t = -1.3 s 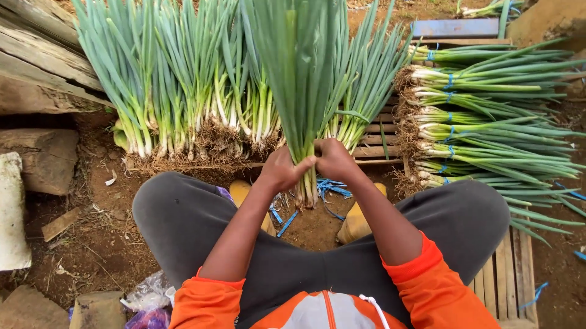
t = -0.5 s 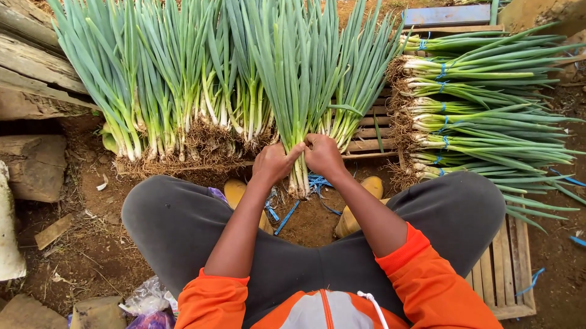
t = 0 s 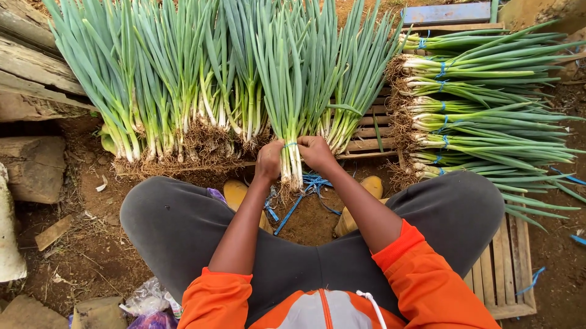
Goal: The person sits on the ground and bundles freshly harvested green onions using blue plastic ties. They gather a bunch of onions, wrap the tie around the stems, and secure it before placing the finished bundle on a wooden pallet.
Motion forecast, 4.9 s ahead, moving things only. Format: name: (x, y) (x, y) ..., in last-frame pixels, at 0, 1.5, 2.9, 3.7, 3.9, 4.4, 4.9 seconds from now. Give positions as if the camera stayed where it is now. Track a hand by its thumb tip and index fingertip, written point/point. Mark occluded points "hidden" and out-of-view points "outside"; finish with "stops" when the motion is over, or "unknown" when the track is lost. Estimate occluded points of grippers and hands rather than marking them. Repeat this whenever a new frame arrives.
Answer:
bunch of green onions: (287, 101) (299, 103) (303, 113) (304, 106) (304, 105) (301, 106) (304, 101)
thin blue plastic tie: (291, 143) (314, 140) (310, 154) (307, 143) (309, 145) (308, 148) (305, 143)
left hand: (283, 141)/(288, 143) (291, 139)/(286, 154) (306, 145)/(307, 145) (307, 144)/(305, 138) (309, 146)/(308, 145) (304, 150)/(303, 151) (300, 140)/(301, 144)
right hand: (294, 147)/(291, 151) (313, 142)/(314, 143) (310, 146)/(309, 143) (312, 138)/(310, 139) (314, 137)/(311, 139) (313, 149)/(310, 136) (307, 145)/(309, 141)

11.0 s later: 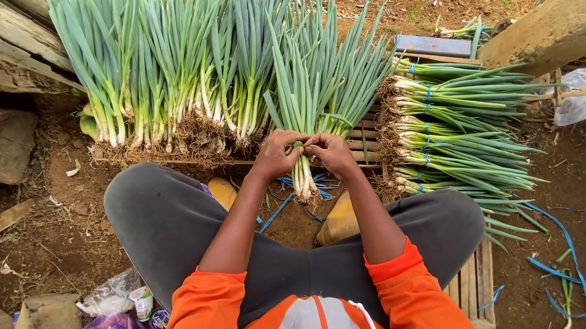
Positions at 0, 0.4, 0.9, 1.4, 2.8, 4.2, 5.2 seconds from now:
left hand: (299, 148)/(308, 137) (301, 149)/(302, 145) (308, 148)/(308, 142) (307, 148)/(307, 146) (306, 144)/(308, 145) (305, 150)/(307, 149) (303, 153)/(304, 151)
right hand: (308, 148)/(307, 145) (309, 147)/(308, 144) (310, 145)/(310, 142) (311, 145)/(311, 142) (310, 147)/(325, 139) (315, 150)/(312, 150) (314, 152)/(313, 151)

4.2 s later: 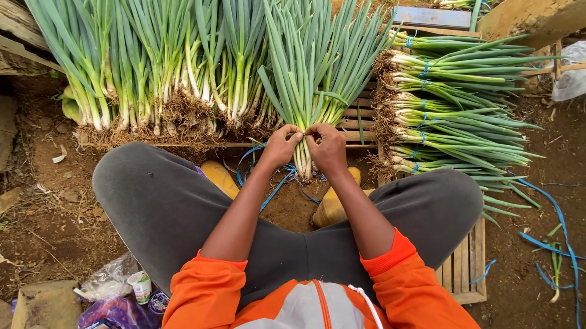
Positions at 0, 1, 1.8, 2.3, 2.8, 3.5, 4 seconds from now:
bunch of green onions: (298, 87) (297, 88) (296, 87) (291, 81) (318, 93) (422, 83) (483, 73)
thin blue plastic tie: (304, 134) (303, 136) (300, 132) (287, 128) (304, 149) (358, 120) (414, 93)
left hand: (300, 134)/(302, 133) (298, 137)/(299, 135) (289, 129)/(293, 130) (301, 126)/(279, 124) (327, 154)/(302, 135) (325, 146)/(323, 137) (373, 105)/(365, 99)
right hand: (310, 134)/(307, 134) (309, 135)/(308, 135) (310, 139)/(308, 139) (312, 132)/(310, 132) (319, 104)/(310, 108) (446, 86)/(424, 69) (568, 72)/(536, 50)

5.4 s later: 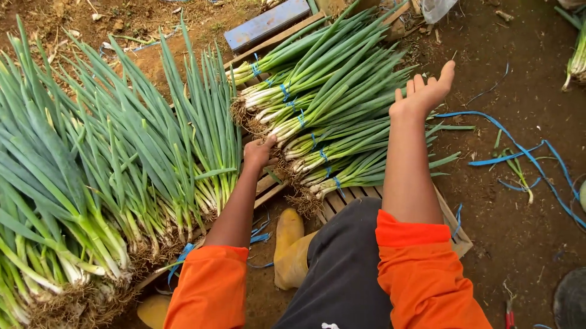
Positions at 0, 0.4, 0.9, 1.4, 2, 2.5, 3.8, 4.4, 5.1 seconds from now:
wide blue plastic strip: (181, 258) (181, 258) (181, 258) (181, 258) (181, 258) (179, 248) (148, 295) (152, 319) (133, 256)
left hand: (274, 137)/(263, 143) (227, 166)/(229, 166) (155, 245)/(158, 241) (197, 275)/(196, 272) (182, 286)/(190, 281) (159, 284)/(143, 283) outside outside/(127, 322) (114, 296)/(107, 292)
right hand: (454, 63)/(434, 78) (461, 69)/(437, 75) (390, 72)/(375, 78) (175, 269)/(185, 262) (196, 251)/(199, 244) (194, 249)/(194, 246) (142, 328)/(132, 296) (110, 324)/(101, 316) (126, 284)/(127, 279)

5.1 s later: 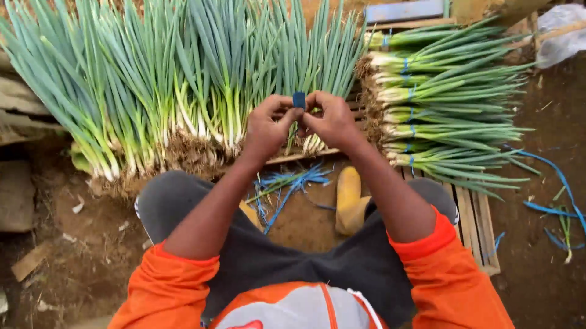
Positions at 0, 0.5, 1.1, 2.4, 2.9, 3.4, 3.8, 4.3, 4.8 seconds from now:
wide blue plastic strip: (299, 102) (277, 111) (272, 134) (307, 190) stops
left hand: (302, 105)/(298, 101) (280, 105)/(276, 98) (260, 124)/(263, 122) (261, 170)/(262, 170) (271, 181)/(268, 182) (279, 188)/(279, 188) (274, 182)/(273, 186) (278, 187)/(276, 179) (276, 179)/(273, 180)
right hand: (299, 110)/(301, 108) (273, 114)/(273, 111) (276, 135)/(276, 136) (319, 131)/(316, 113) (317, 132)/(312, 116) stops

